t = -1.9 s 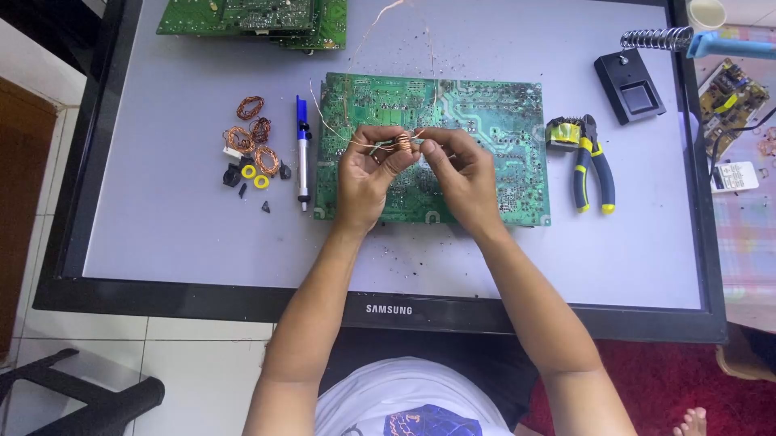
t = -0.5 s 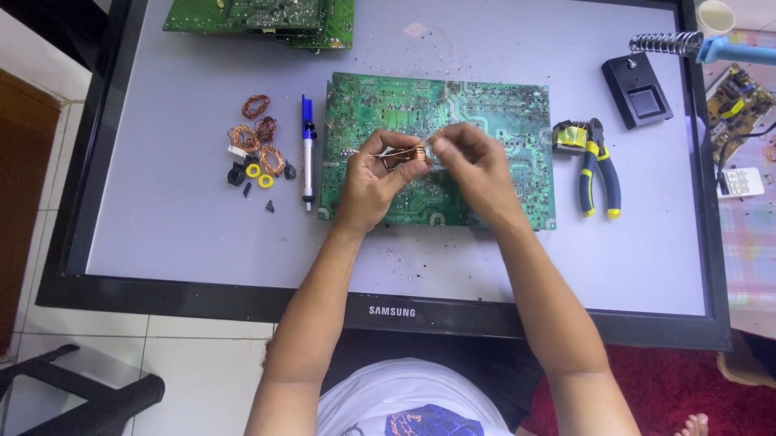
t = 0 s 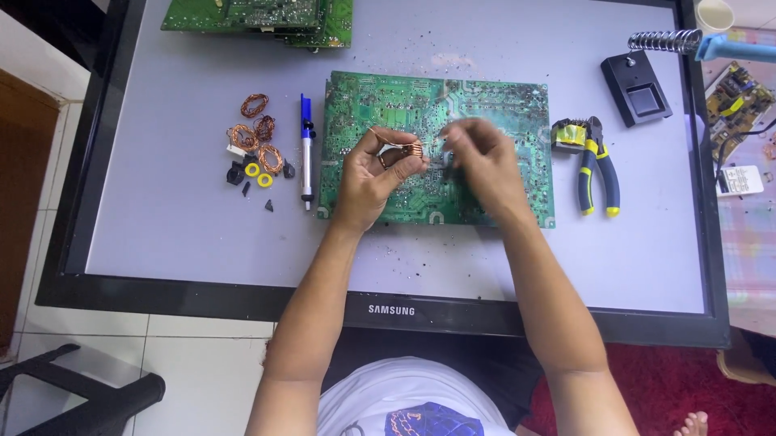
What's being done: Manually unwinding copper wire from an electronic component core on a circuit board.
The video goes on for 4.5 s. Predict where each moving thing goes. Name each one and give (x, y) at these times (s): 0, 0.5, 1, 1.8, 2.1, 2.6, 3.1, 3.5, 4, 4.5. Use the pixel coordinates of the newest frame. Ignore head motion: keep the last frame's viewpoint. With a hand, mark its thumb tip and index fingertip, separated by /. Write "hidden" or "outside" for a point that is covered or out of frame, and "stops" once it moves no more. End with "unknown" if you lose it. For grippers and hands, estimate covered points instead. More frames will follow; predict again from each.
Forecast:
copper-wound toroidal core: (412, 150) (399, 141) (401, 148) (392, 149) (408, 152) (395, 147) (414, 154) (412, 156) (411, 157) (409, 147)
left hand: (424, 159)/(416, 140) (403, 147)/(396, 129) (414, 155)/(409, 133) (401, 156)/(396, 136) (418, 159)/(415, 140) (407, 151)/(401, 136) (423, 166)/(420, 145) (425, 166)/(414, 139) (424, 164)/(419, 148) (418, 158)/(409, 136)
right hand: (445, 131)/(442, 135) (481, 113)/(470, 129) (464, 120)/(449, 120) (538, 105)/(530, 84) (438, 131)/(425, 156) (539, 103)/(526, 105) (461, 127)/(475, 87) (449, 140)/(439, 125) (418, 156)/(419, 164) (414, 166)/(412, 136)

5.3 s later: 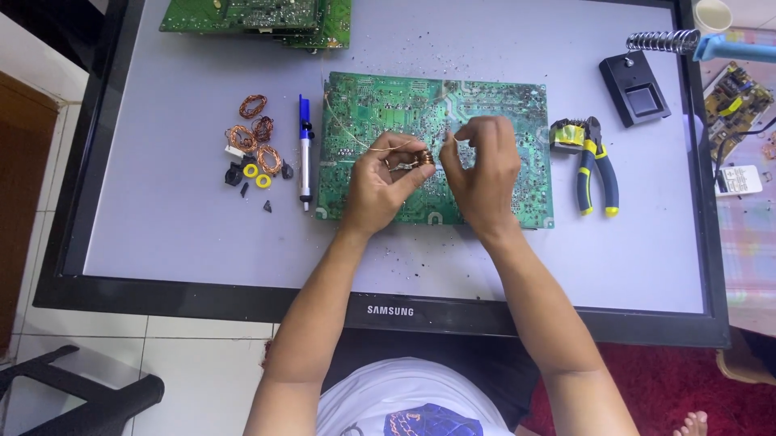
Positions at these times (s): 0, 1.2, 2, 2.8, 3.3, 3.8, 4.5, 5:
copper-wound toroidal core: (423, 159) (409, 150) (406, 151) (392, 148) (410, 150) (416, 157) (410, 152) (405, 146)
left hand: (432, 167)/(422, 145) (417, 158)/(415, 136) (411, 154)/(411, 139) (397, 149)/(396, 137) (412, 153)/(407, 140) (425, 167)/(420, 140) (419, 162)/(416, 136) (407, 150)/(404, 132)
right hand: (456, 130)/(459, 139) (458, 120)/(470, 121) (428, 139)/(421, 156) (490, 106)/(477, 107) (467, 122)/(465, 119) (436, 141)/(438, 138) (435, 148)/(428, 146) (422, 149)/(423, 142)

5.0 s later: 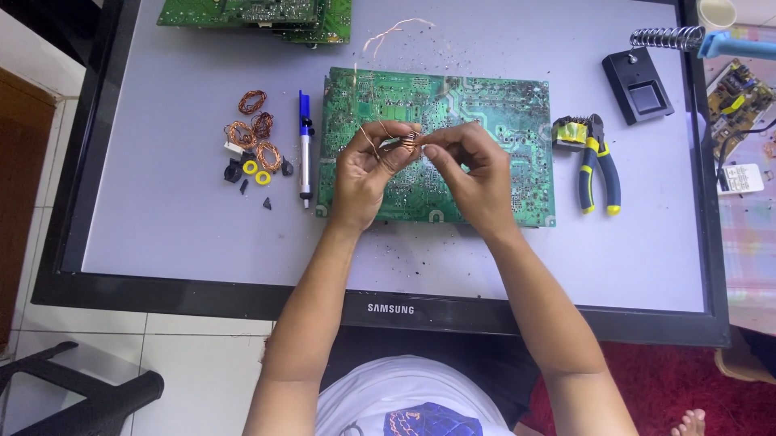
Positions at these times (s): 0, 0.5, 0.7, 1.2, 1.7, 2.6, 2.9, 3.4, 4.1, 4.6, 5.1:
copper-wound toroidal core: (407, 143) (420, 150) (414, 147) (407, 145) (417, 148) (408, 146) (411, 148) (395, 141) (397, 144) (367, 138) (398, 142)
left hand: (409, 147)/(406, 128) (421, 157)/(418, 150) (419, 156)/(412, 152) (410, 153)/(400, 149) (414, 154)/(403, 150) (408, 153)/(398, 152) (413, 156)/(400, 154) (396, 146)/(382, 145) (400, 151)/(391, 139) (373, 141)/(379, 125) (406, 148)/(404, 130)
right hand: (424, 146)/(425, 139) (453, 146)/(444, 147) (429, 145)/(438, 137) (446, 132)/(486, 117) (430, 149)/(429, 133) (498, 105)/(495, 110) (433, 139)/(423, 131) (490, 106)/(478, 98) (552, 90)/(535, 85) (581, 89)/(583, 66) (446, 141)/(446, 108)

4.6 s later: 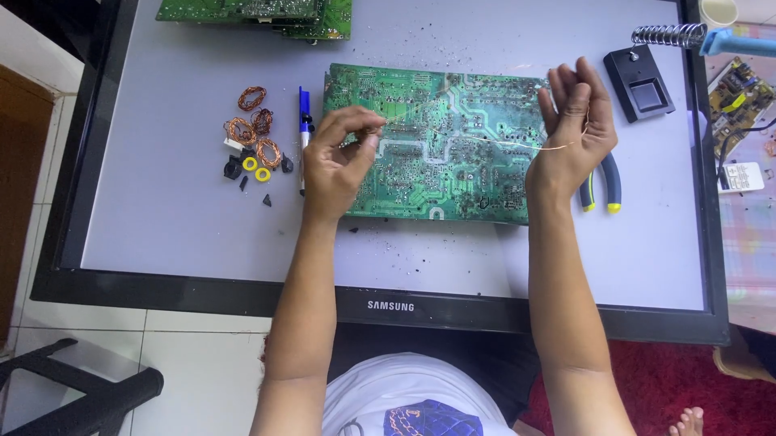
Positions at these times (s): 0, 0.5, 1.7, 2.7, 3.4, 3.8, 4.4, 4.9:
copper-wound toroidal core: (367, 136) (398, 140) (407, 149) (409, 150) (416, 149) (429, 161) (423, 159) (414, 145)
left hand: (373, 138)/(379, 123) (407, 146)/(404, 128) (417, 156)/(417, 129) (419, 157)/(414, 132) (433, 162)/(419, 118) (439, 171)/(432, 153) (432, 163)/(431, 151) (424, 157)/(417, 128)
right hand: (582, 87)/(585, 64) (446, 138)/(447, 105) (459, 125)/(465, 117) (424, 161)/(424, 159) (460, 128)/(447, 133) (462, 127)/(460, 127) (428, 156)/(423, 159) (488, 122)/(477, 119)

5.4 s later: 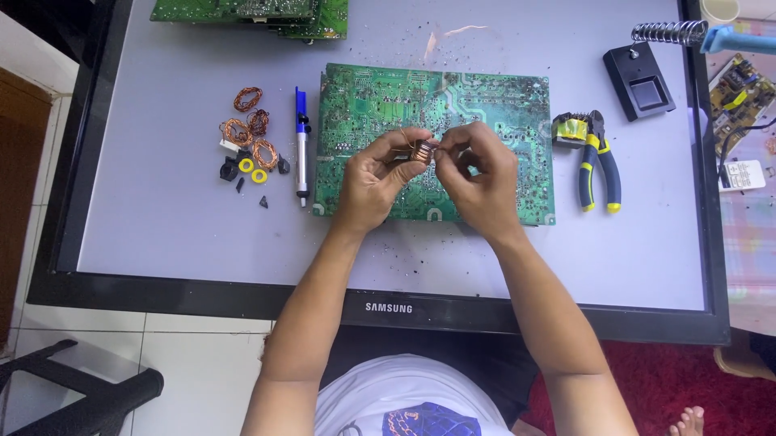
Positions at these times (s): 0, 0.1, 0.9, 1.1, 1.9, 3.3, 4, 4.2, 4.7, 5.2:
copper-wound toroidal core: (422, 153) (421, 154) (427, 154) (419, 154) (409, 146) (374, 126) (383, 126) (396, 133) stops
left hand: (425, 165)/(424, 134) (429, 166)/(428, 134) (431, 167)/(429, 136) (427, 168)/(426, 139) (419, 154)/(414, 132) (375, 137)/(366, 119) (382, 130)/(381, 111) (396, 137)/(395, 118) (386, 133)/(388, 113) (381, 135)/(393, 110)
right hand: (438, 152)/(441, 146) (457, 143)/(446, 141) (453, 143)/(453, 151) (467, 132)/(462, 131) (465, 127)/(461, 139) (499, 108)/(482, 91) (466, 114)/(473, 96) (433, 124)/(413, 135) (443, 121)/(426, 114) (504, 101)/(455, 142)

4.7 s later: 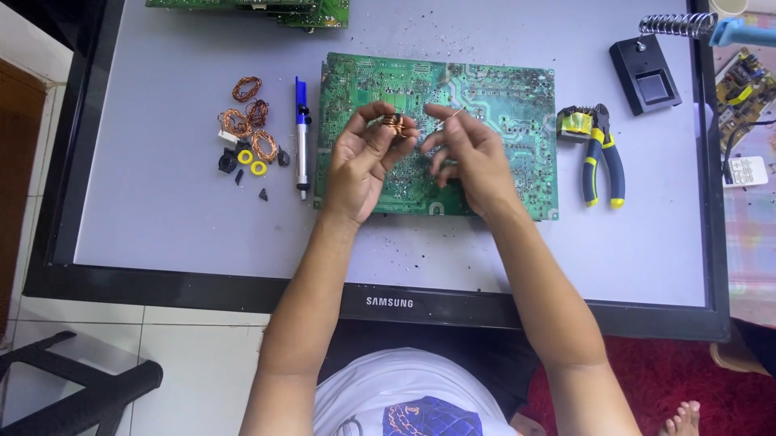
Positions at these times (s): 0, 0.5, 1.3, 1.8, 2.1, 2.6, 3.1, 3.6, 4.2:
copper-wound toroidal core: (393, 124) (393, 127) (408, 131) (426, 146) (425, 147) (416, 143) stops
left hand: (388, 127)/(391, 106) (383, 128)/(396, 103) (414, 144)/(404, 99) (434, 164)/(426, 127) (433, 165)/(425, 127) (420, 154)/(418, 118) (419, 159)/(424, 125) (423, 161)/(427, 129) (417, 159)/(423, 129)
right hand: (447, 115)/(429, 107) (509, 95)/(458, 137) (421, 148)/(424, 137) (437, 141)/(436, 144) (434, 140)/(437, 137) (427, 150)/(422, 148) (435, 152)/(429, 150) (438, 158)/(432, 156) (432, 153)/(426, 147)

